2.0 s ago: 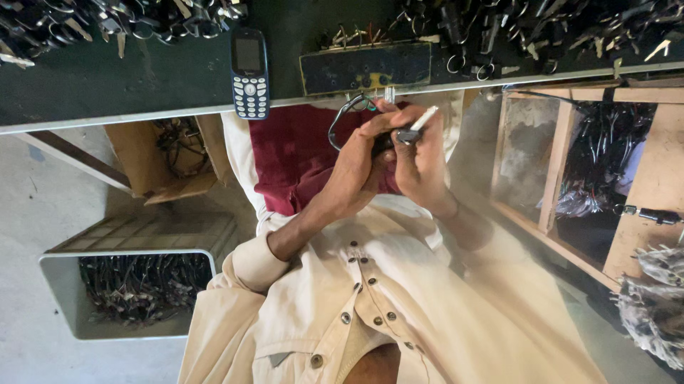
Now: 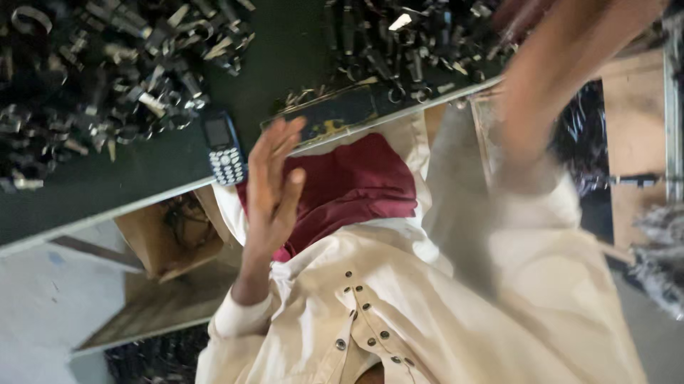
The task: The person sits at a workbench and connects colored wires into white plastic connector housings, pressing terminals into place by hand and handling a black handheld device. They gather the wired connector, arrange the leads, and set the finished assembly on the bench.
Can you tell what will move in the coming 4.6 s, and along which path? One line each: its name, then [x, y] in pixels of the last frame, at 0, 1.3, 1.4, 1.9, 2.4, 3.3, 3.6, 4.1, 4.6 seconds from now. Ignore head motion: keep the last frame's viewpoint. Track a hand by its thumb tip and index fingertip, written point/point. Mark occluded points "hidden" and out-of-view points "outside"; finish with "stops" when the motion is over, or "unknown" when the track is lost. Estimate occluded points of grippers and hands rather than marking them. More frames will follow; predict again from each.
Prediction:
black ignition switch with wires and keys: hidden [342, 164] [342, 169] [365, 183] [331, 174] [337, 172] [340, 163] [342, 165] [333, 169]
left hand: [298, 170]/[276, 127] [350, 172]/[360, 179] [342, 173]/[353, 174] [358, 190]/[349, 162] [323, 165]/[328, 157] [351, 171]/[357, 174] [350, 171]/[358, 170] [349, 178]/[352, 176] [350, 178]/[355, 180]
right hand: outside [354, 173]/[350, 162] [375, 193]/[363, 190] [370, 141]/[366, 144] [361, 140]/[355, 140] [354, 154]/[350, 155] [355, 159]/[353, 152] [348, 161]/[354, 139] [351, 166]/[343, 165]

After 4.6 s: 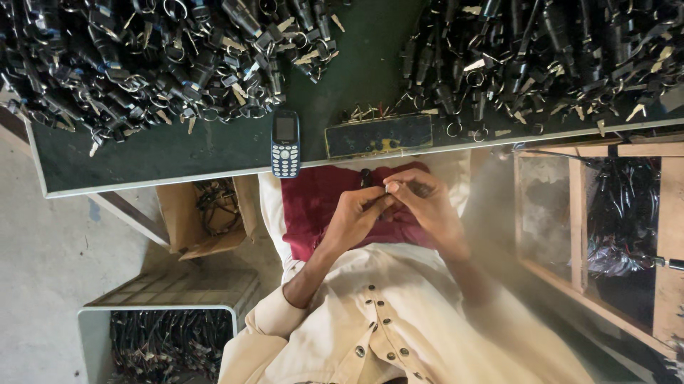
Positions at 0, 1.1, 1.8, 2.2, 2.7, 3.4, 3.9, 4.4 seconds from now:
left hand: [390, 198]/[394, 201] [387, 195]/[390, 201] [382, 196]/[387, 203] [374, 192]/[382, 195] [357, 192]/[363, 192] [387, 181]/[392, 186] [387, 173]/[390, 183] [387, 167]/[389, 176]
right hand: [395, 186]/[387, 184] [397, 181]/[392, 185] [396, 184]/[390, 187] [401, 183]/[390, 173] [394, 188]/[381, 171] [406, 176]/[397, 179] [406, 166]/[399, 176] [405, 166]/[399, 171]

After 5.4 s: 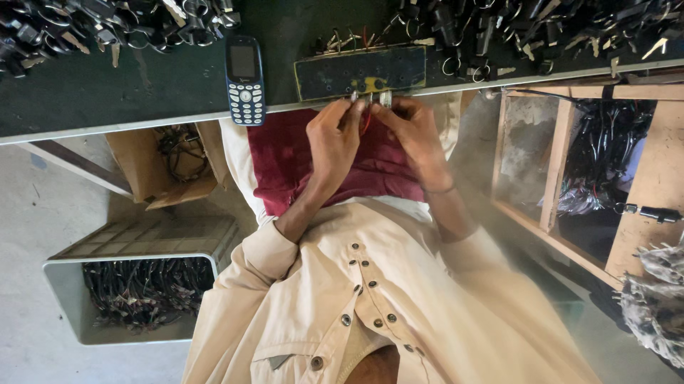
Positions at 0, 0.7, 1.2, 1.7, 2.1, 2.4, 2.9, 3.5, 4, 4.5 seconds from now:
black ignition switch with wires and keys: [367, 122] [365, 127] [367, 124] [361, 121] [361, 120] [366, 120] [367, 122] [374, 138] [392, 157] [404, 158]
left hand: [359, 103]/[354, 114] [362, 107]/[364, 123] [364, 105]/[364, 121] [348, 113]/[343, 126] [348, 107]/[340, 124] [351, 106]/[344, 123] [350, 105]/[346, 120] [327, 118]/[334, 119] [388, 172]/[405, 154] [404, 177]/[424, 149]
right hand: [376, 109]/[377, 119] [378, 106]/[375, 113] [379, 107]/[374, 112] [368, 116]/[361, 119] [370, 113]/[364, 119] [378, 128]/[373, 111] [341, 112]/[340, 107] [417, 145]/[407, 128] [435, 210]/[419, 174] [444, 170]/[442, 160]

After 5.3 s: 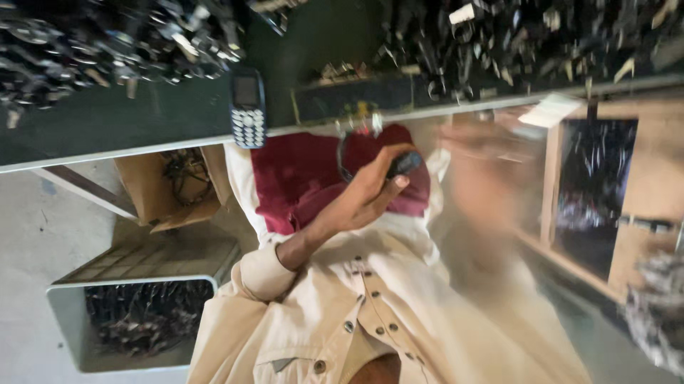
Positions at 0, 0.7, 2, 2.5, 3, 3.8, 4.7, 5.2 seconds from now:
black ignition switch with wires and keys: [390, 169] [392, 162] [559, 79] hidden hidden hidden hidden hidden
black ignition switch with wires and keys: hidden hidden hidden hidden hidden [372, 148] [367, 156] [360, 157]
left hand: [403, 179]/[404, 151] [399, 175]/[405, 144] [309, 120]/[327, 93] [376, 193]/[390, 178] [372, 181]/[367, 137] [366, 158]/[380, 164] [364, 159]/[365, 159] [364, 157]/[371, 156]
right hand: [491, 150]/[480, 132] [412, 148]/[409, 138] [584, 68]/[585, 68] outside unknown

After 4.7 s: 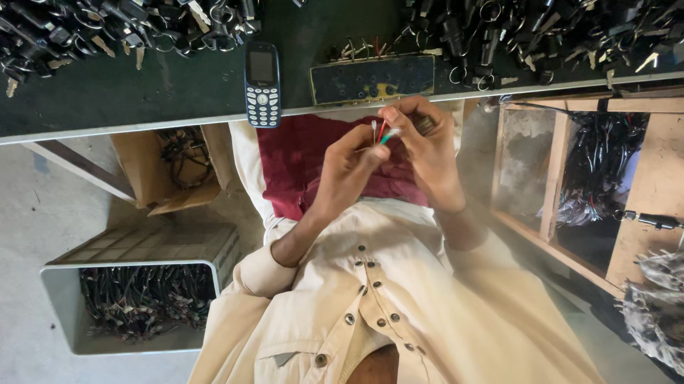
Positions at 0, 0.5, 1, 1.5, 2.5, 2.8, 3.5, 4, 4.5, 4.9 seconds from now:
black ignition switch with wires and keys: [382, 141] [374, 142] [378, 146] [382, 145] [383, 153] [379, 154] [376, 162] [380, 151] [375, 143] [376, 142]
left hand: [378, 144]/[379, 145] [377, 142]/[384, 142] [386, 149]/[392, 153] [385, 148]/[385, 160] [387, 151]/[386, 169] [383, 152]/[380, 167] [383, 151]/[386, 155] [381, 123]/[384, 131] [380, 117]/[381, 120] [379, 115]/[377, 122]
right hand: [389, 114]/[383, 115] [388, 122]/[382, 125] [387, 130]/[378, 126] [395, 134]/[388, 130] [393, 134]/[391, 134] [385, 140]/[385, 143] [396, 127]/[390, 129] [420, 124]/[412, 121] [395, 109]/[392, 119] [399, 115]/[392, 124]

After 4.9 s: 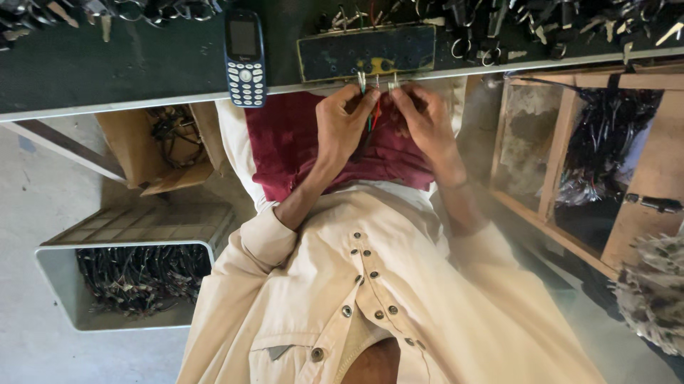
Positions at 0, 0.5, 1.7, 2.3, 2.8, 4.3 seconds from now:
black ignition switch with wires and keys: [372, 122] [373, 123] [368, 122] [371, 132] [368, 131] [387, 140]
left hand: [375, 92]/[373, 100] [377, 91]/[373, 99] [351, 94]/[343, 110] [354, 93]/[349, 107] [356, 78]/[361, 91] [404, 153]/[399, 123]
right hand: [396, 92]/[389, 102] [396, 86]/[392, 98] [368, 103]/[367, 106] [394, 120]/[381, 115] [354, 130]/[340, 119] [683, 66]/[681, 33]

